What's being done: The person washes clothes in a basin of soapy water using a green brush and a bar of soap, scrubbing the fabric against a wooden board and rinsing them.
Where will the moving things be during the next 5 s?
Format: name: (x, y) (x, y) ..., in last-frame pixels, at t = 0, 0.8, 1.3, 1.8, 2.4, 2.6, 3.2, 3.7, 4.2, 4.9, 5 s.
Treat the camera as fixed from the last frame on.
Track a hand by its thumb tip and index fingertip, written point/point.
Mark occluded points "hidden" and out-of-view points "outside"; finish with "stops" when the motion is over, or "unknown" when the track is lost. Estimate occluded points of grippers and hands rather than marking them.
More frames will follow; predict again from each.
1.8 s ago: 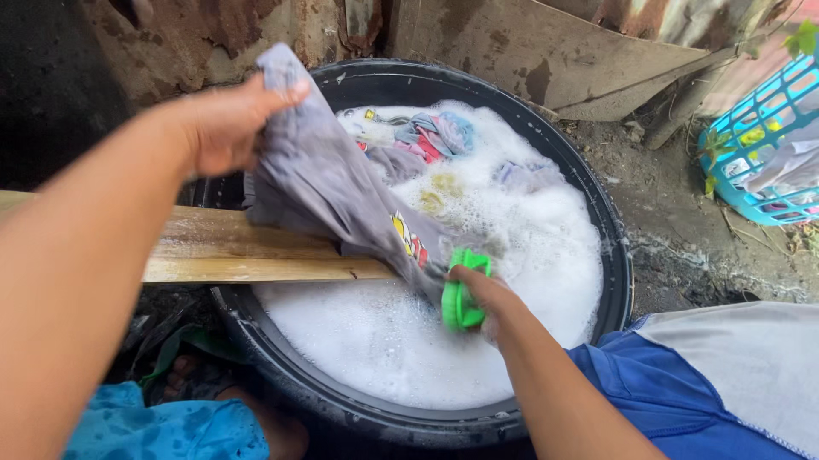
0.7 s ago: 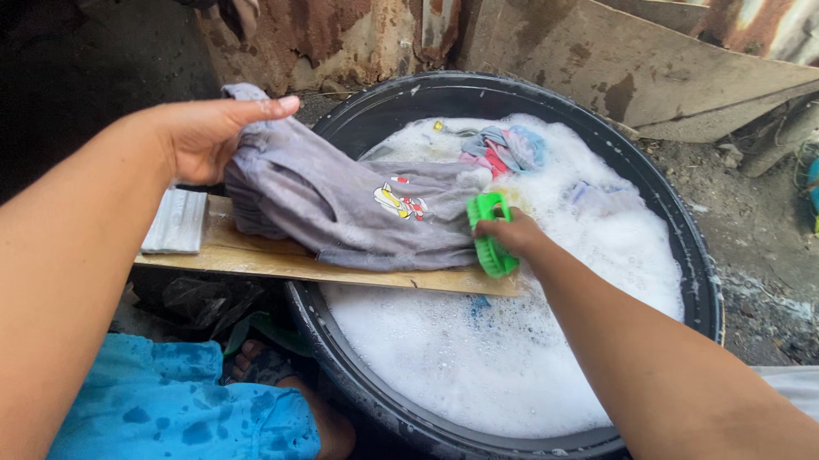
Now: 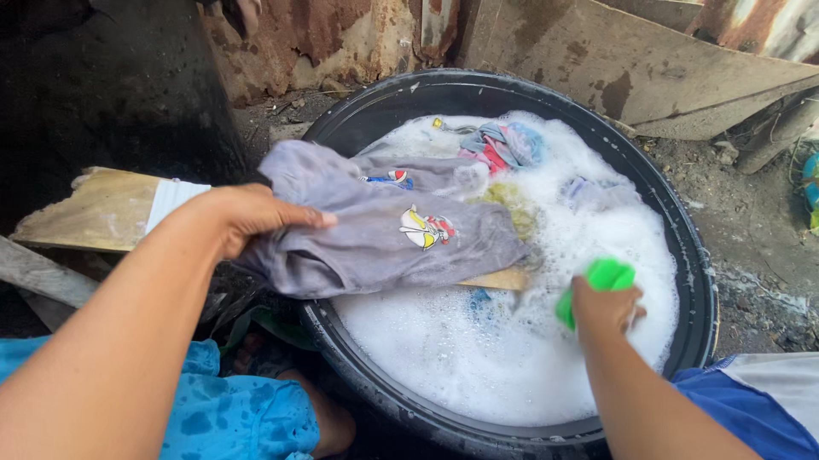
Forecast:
grey shorts with cartoon prints: (377, 227) (368, 224) (388, 209) (379, 218) (378, 219) (374, 227) (369, 228) (367, 223) (358, 232) (373, 223) (372, 227)
green scrub brush: (596, 287) (417, 228) (373, 227) (490, 248) (566, 242) (594, 284) (525, 276) (500, 260) (507, 265) (535, 253) (533, 257)
left hand: (328, 221)/(312, 215) (319, 211)/(287, 200) (310, 199)/(288, 199) (322, 175)/(308, 190) (315, 199)/(283, 186) (297, 220)/(274, 207) (291, 220)/(263, 207) (291, 215)/(277, 199) (280, 219)/(264, 208) (306, 208)/(286, 201) (306, 208)/(286, 201)
right hand: (570, 270)/(632, 280) (411, 240)/(432, 222) (388, 238)/(407, 220) (473, 247)/(515, 230) (556, 241)/(567, 247) (563, 278)/(631, 263) (492, 270)/(512, 236) (469, 244)/(485, 218) (476, 238)/(488, 217) (495, 255)/(502, 253) (490, 256)/(502, 257)

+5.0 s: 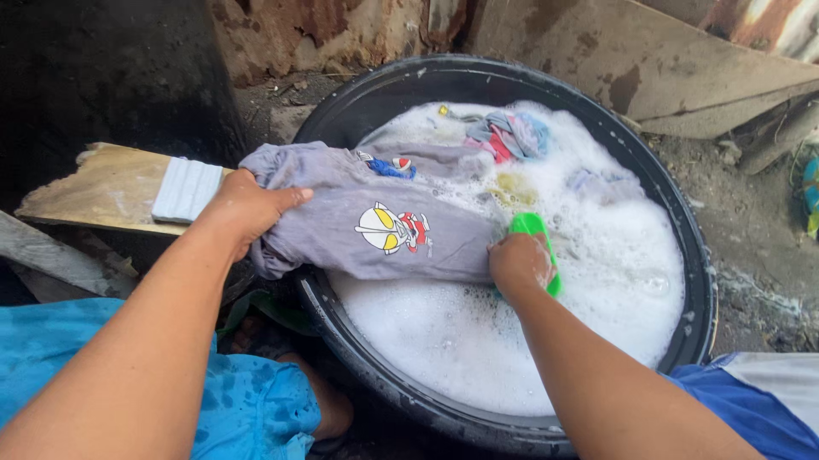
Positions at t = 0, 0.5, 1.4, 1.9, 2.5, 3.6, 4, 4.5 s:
grey shorts with cartoon prints: (371, 215) (370, 213) (359, 217) (374, 215) (363, 219) (460, 206) (426, 283) (385, 305)
green scrub brush: (532, 249) (550, 285) (414, 216) (447, 234) (581, 240) (701, 107) (606, 257) (358, 205)
left hand: (304, 193)/(283, 185) (273, 195)/(263, 186) (288, 211)/(259, 200) (301, 207)/(268, 203) (248, 139)/(261, 163) (339, 113)/(426, 129) (359, 211)/(343, 211) (329, 215)/(333, 222)
right hand: (489, 247)/(501, 248) (500, 283)/(518, 268) (395, 213)/(401, 190) (422, 231)/(434, 208) (548, 243)/(562, 248) (671, 104)/(672, 107) (591, 234)/(604, 228) (364, 200)/(370, 163)

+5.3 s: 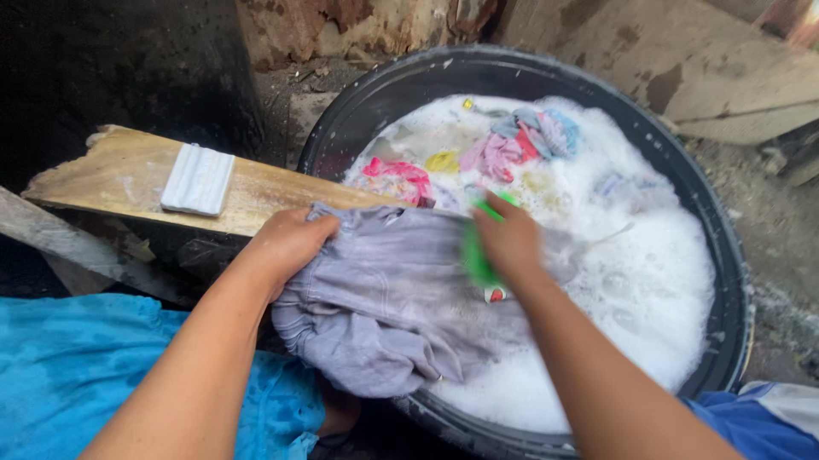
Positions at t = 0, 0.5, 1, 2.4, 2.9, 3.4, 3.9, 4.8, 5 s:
grey shorts with cartoon prints: (409, 287) (415, 290) (417, 272) (406, 255) (402, 253) (412, 252) (423, 255) (428, 243) (463, 253)
green scrub brush: (486, 239) (437, 214) (575, 248) (508, 257) (509, 253) (531, 255) (468, 187) (575, 253) (586, 250)
left hand: (331, 228)/(337, 231) (333, 221)/(337, 229) (343, 172)/(359, 184) (299, 187)/(299, 185) (298, 190)/(300, 190) (327, 185)/(331, 188) (361, 173)/(355, 167) (344, 172)/(339, 160) (364, 161)/(411, 158)
right hand: (460, 214)/(474, 193) (441, 203)/(470, 168) (565, 220)/(574, 240) (473, 231)/(489, 205) (475, 228)/(492, 200) (516, 238)/(569, 217) (456, 170)/(497, 142) (562, 228)/(568, 211) (575, 227)/(580, 207)

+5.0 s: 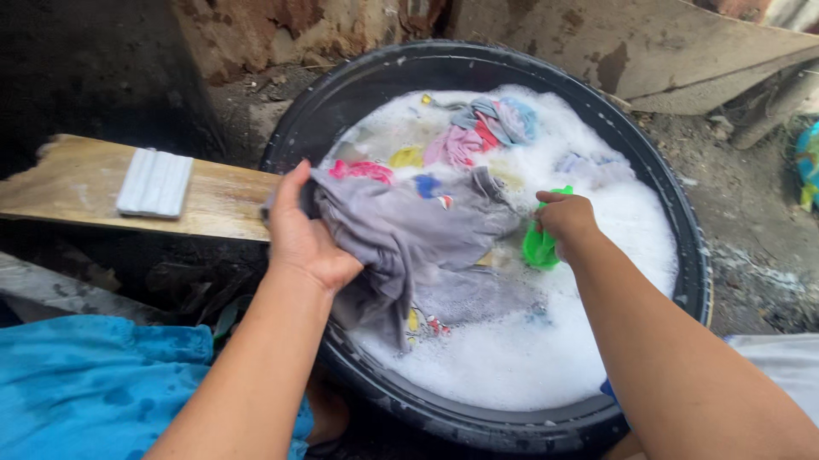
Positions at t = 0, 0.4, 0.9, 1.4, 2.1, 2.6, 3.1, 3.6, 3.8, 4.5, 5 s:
grey shorts with cartoon prints: (416, 243) (318, 248) (362, 262) (376, 269) (351, 258) (348, 251) (338, 251) (353, 255) (356, 257) (351, 242) (352, 248)
green scrub brush: (544, 233) (498, 215) (525, 270) (517, 259) (569, 286) (476, 228) (473, 246) (509, 236) (503, 219) (532, 244) (487, 247)
left hand: (307, 164)/(356, 158) (196, 148)/(230, 161) (302, 223)/(325, 223) (329, 221)/(360, 217) (285, 208)/(284, 220) (273, 220)/(275, 231) (262, 220)/(257, 231) (281, 202)/(276, 213) (275, 191)/(281, 206) (300, 205)/(299, 205) (296, 218)/(292, 214)
right hand: (531, 212)/(534, 193) (455, 184)/(484, 196) (486, 253)/(499, 253) (488, 244)/(504, 249) (538, 240)/(556, 217) (442, 214)/(453, 191) (440, 221)/(450, 199) (482, 231)/(485, 216) (465, 230)/(474, 227) (508, 225)/(526, 202) (461, 225)/(475, 200)

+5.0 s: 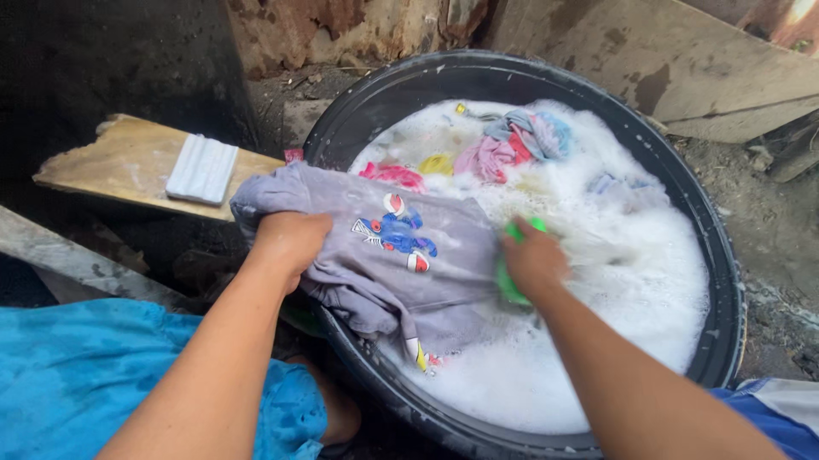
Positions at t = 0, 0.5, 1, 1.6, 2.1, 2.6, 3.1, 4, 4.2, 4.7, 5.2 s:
grey shorts with cartoon prints: (384, 249) (391, 252) (395, 253) (371, 247) (368, 243) (359, 248) (356, 237) (417, 238) (375, 240) (380, 256) (484, 206)
green scrub brush: (518, 259) (555, 248) (550, 217) (411, 215) (410, 250) (386, 244) (382, 224) (335, 211) (480, 219) (515, 264) (570, 228)
left hand: (332, 215)/(327, 210) (338, 211)/(331, 204) (342, 199)/(342, 200) (322, 204)/(318, 195) (318, 209)/(307, 204) (320, 219)/(307, 216) (308, 198)/(303, 193) (298, 199)/(303, 190) (294, 200)/(298, 197) (299, 210)/(303, 211) (578, 96)/(571, 131)
right hand: (494, 236)/(509, 211) (520, 246)/(527, 230) (508, 239)/(515, 238) (407, 206)/(423, 179) (428, 238)/(445, 224) (406, 228)/(415, 205) (386, 217)/(392, 189) (354, 203)/(359, 175) (453, 199)/(463, 183) (497, 240)/(509, 217) (522, 249)/(518, 218)

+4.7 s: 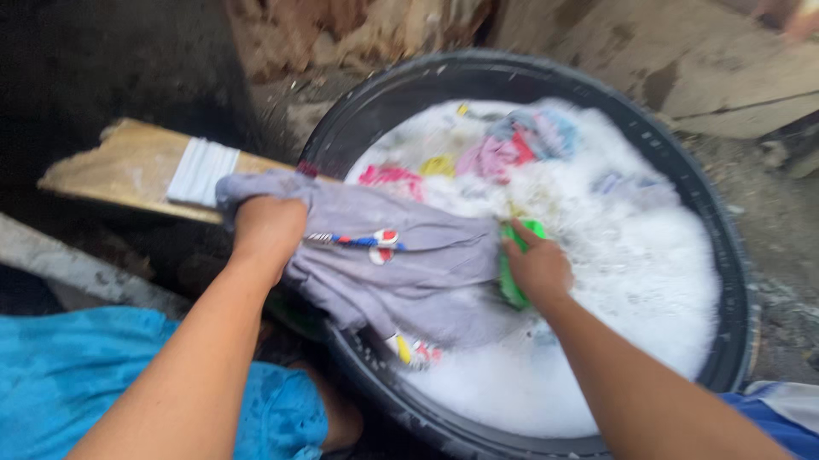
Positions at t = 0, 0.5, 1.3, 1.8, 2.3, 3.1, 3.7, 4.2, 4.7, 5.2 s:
grey shorts with cartoon prints: (381, 253) (484, 202) (504, 30) (464, 230) (467, 88) (453, 210) (434, 221) (428, 198) (441, 212) (424, 205)
green scrub brush: (520, 261) (575, 224) (693, 96) (609, 302) (691, 150) (600, 285) (516, 256) (473, 229) (579, 284) (531, 254)
left hand: (299, 206)/(304, 208) (571, 83)/(568, 122) outside (398, 194)/(339, 179) outside (339, 141)/(324, 143) (323, 166)/(311, 177) (318, 161)/(319, 169) (344, 203)/(310, 212) (309, 189)/(296, 204)
right hand: (502, 236)/(514, 213) (525, 246)/(522, 214) (651, 60)/(659, 43) (583, 277)/(587, 266) (664, 144)/(678, 131) (567, 288)/(621, 272) (482, 220)/(496, 202) (453, 213)/(469, 196) (557, 260)/(578, 244) (493, 222)/(504, 200)

